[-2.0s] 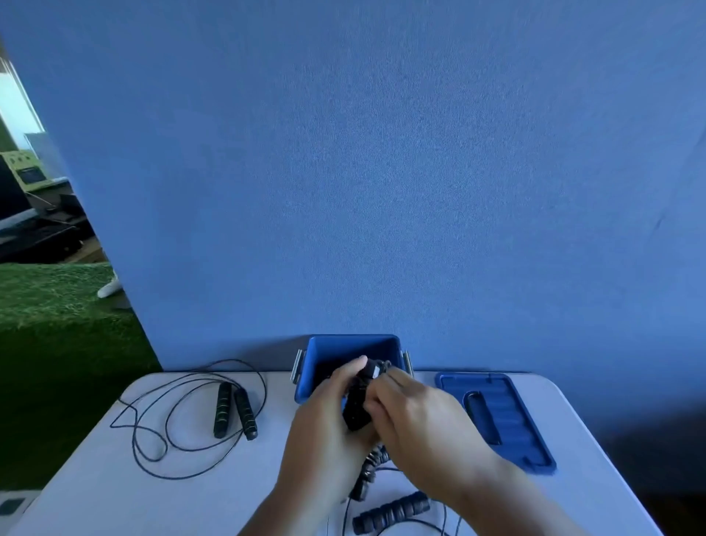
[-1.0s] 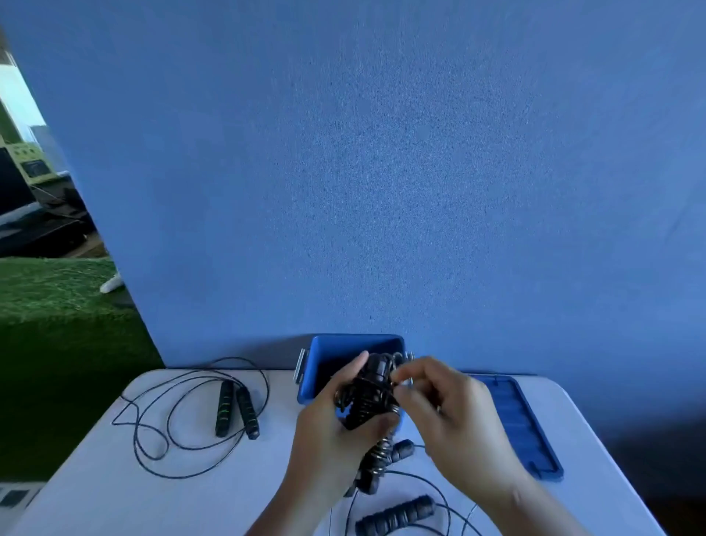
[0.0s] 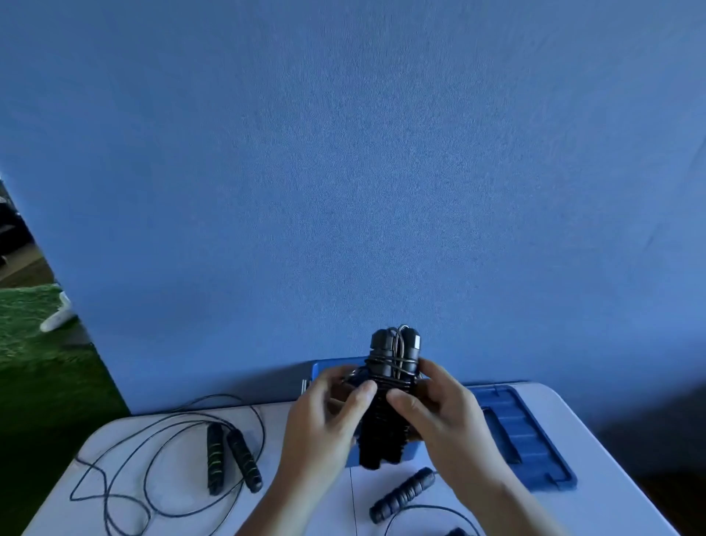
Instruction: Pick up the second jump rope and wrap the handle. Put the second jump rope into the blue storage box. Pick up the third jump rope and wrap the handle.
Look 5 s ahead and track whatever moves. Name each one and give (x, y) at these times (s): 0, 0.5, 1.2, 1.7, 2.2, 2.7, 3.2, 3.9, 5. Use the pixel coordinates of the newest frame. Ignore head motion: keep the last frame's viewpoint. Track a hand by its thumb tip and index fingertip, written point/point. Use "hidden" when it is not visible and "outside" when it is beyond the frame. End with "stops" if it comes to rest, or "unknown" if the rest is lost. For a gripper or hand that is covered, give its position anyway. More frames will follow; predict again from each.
black jump rope: (388, 396) (387, 364) (373, 409) (366, 411) (372, 409) (372, 409) (372, 409) (372, 409) hidden
black jump rope: (405, 498) (405, 498) (405, 498) (405, 498) (405, 498) outside outside (454, 520) (630, 356)
left hand: (370, 384)/(365, 379) (319, 366)/(318, 373) (318, 411)/(296, 387) (319, 407)/(298, 389) (355, 383)/(342, 366) (400, 483)/(403, 469) (402, 528)/(400, 522) outside/(459, 511) (543, 405)/(544, 446)
right hand: (391, 394)/(393, 370) (392, 363)/(389, 348) (366, 403)/(374, 404) (366, 406)/(380, 410) (384, 374)/(394, 363) (439, 500)/(446, 495) (446, 531)/(451, 521) (459, 495)/(460, 508) (582, 397)/(574, 345)

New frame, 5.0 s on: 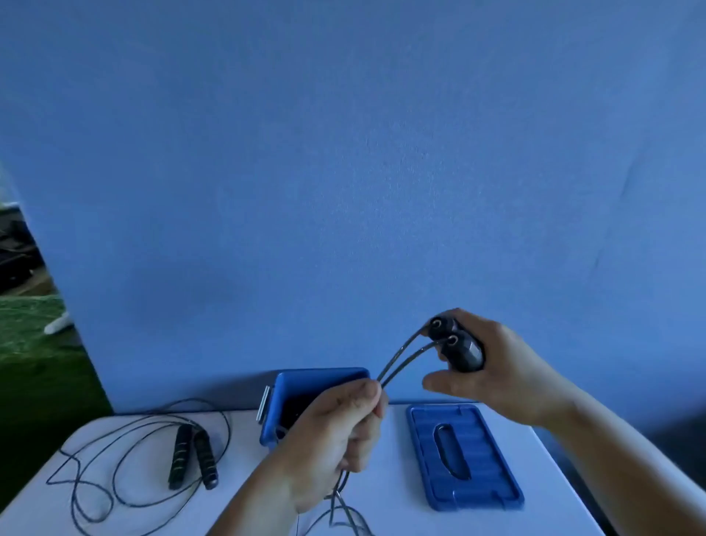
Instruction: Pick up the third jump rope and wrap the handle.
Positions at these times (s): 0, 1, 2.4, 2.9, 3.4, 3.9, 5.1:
black jump rope: (452, 347) (433, 357) (394, 390) (408, 390) (408, 368) (391, 417) (388, 424)
left hand: (382, 386)/(378, 419) (395, 411)/(390, 467) (355, 398)/(341, 418) (371, 370)/(367, 399) (387, 424)/(394, 455) (377, 379)/(349, 392) (371, 389)/(357, 397)
right hand: (424, 383)/(428, 341) (461, 287)/(421, 294) (408, 325)/(397, 340) (408, 344)/(400, 358) (431, 316)/(414, 329) (389, 370)/(372, 375) (395, 358)/(359, 365)

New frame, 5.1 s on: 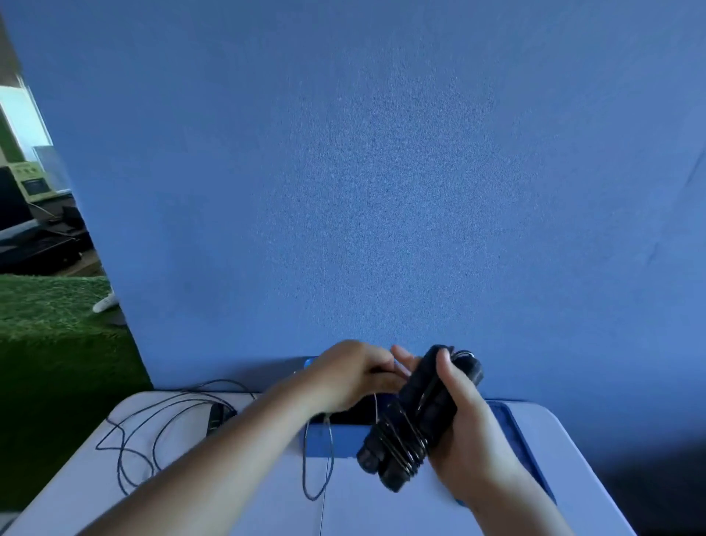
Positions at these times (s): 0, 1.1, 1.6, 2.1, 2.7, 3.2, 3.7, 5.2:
black jump rope: (419, 418) (430, 383) (396, 375) (387, 425) (380, 384) (369, 437) (330, 356) (331, 338)
left hand: (406, 381)/(391, 389) (446, 412)/(416, 384) (409, 391)/(393, 378) (413, 465)/(366, 442) (401, 381)/(376, 385) (390, 456)/(352, 441) (343, 342)/(330, 348) (342, 318)/(355, 307)
right hand: (435, 351)/(395, 357) (454, 348)/(409, 346) (410, 432)/(413, 464) (398, 360)/(424, 366) (407, 442)/(420, 480) (393, 375)/(412, 372) (406, 437)/(428, 459) (404, 431)/(391, 376)

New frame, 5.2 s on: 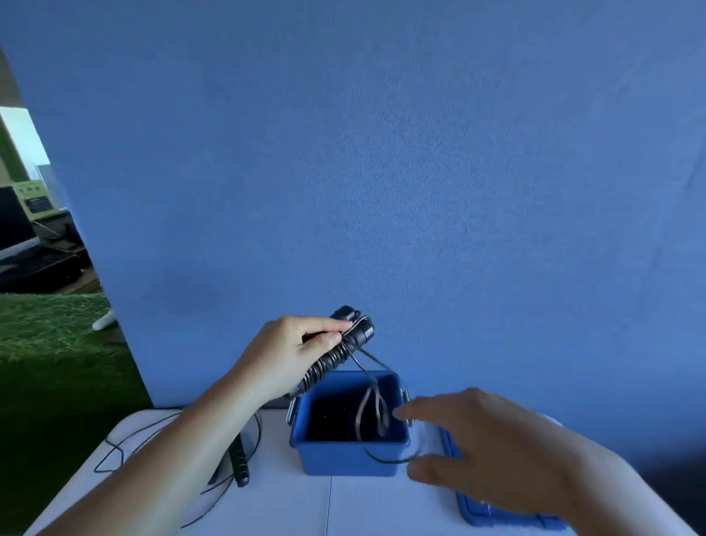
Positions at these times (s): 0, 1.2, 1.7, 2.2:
black jump rope: (329, 356) (354, 435) (351, 390) hidden
right hand: (403, 455)/(390, 396) (403, 340)/(422, 328) (417, 464)/(433, 491) unknown

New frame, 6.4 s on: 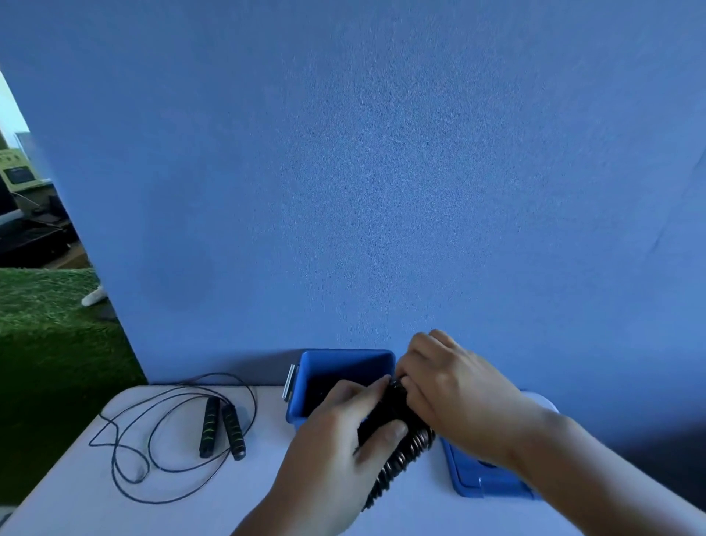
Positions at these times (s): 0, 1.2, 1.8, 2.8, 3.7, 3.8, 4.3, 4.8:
black jump rope: (395, 437) (383, 444) (375, 430) (373, 438) (376, 428) (372, 424) stops
left hand: (404, 426)/(403, 372) (386, 419)/(385, 375) (371, 398)/(366, 377) (364, 391)/(376, 389) (366, 405)/(374, 367) (369, 414)/(368, 361) (393, 416)/(378, 364) (392, 419)/(381, 362)
right hand: (406, 378)/(407, 387) (426, 415)/(409, 413) (382, 397)/(388, 398) (388, 378)/(377, 392) (371, 370)/(371, 386) (370, 370)/(373, 385) (393, 409)/(413, 414) (403, 414)/(415, 428)

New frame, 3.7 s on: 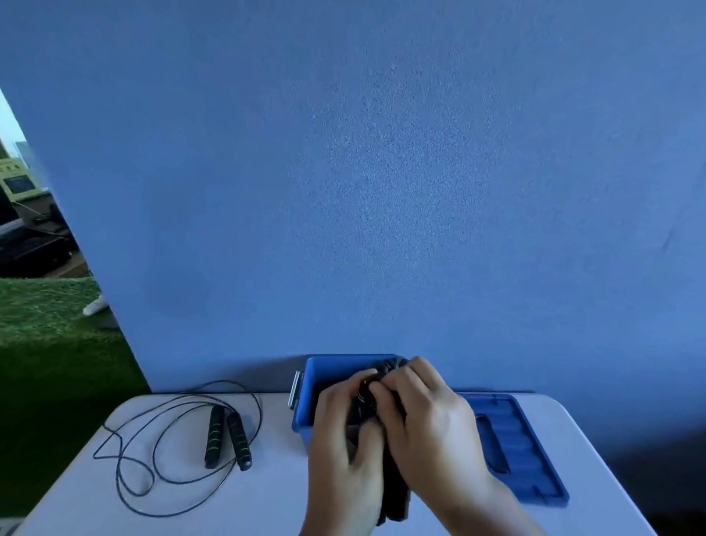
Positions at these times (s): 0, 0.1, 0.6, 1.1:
left hand: (377, 418)/(384, 378) (380, 428)/(377, 372) (404, 428)/(387, 374) (403, 431)/(390, 372)
right hand: (380, 382)/(381, 398) (380, 382)/(383, 397) (404, 421)/(425, 427) (415, 426)/(428, 441)

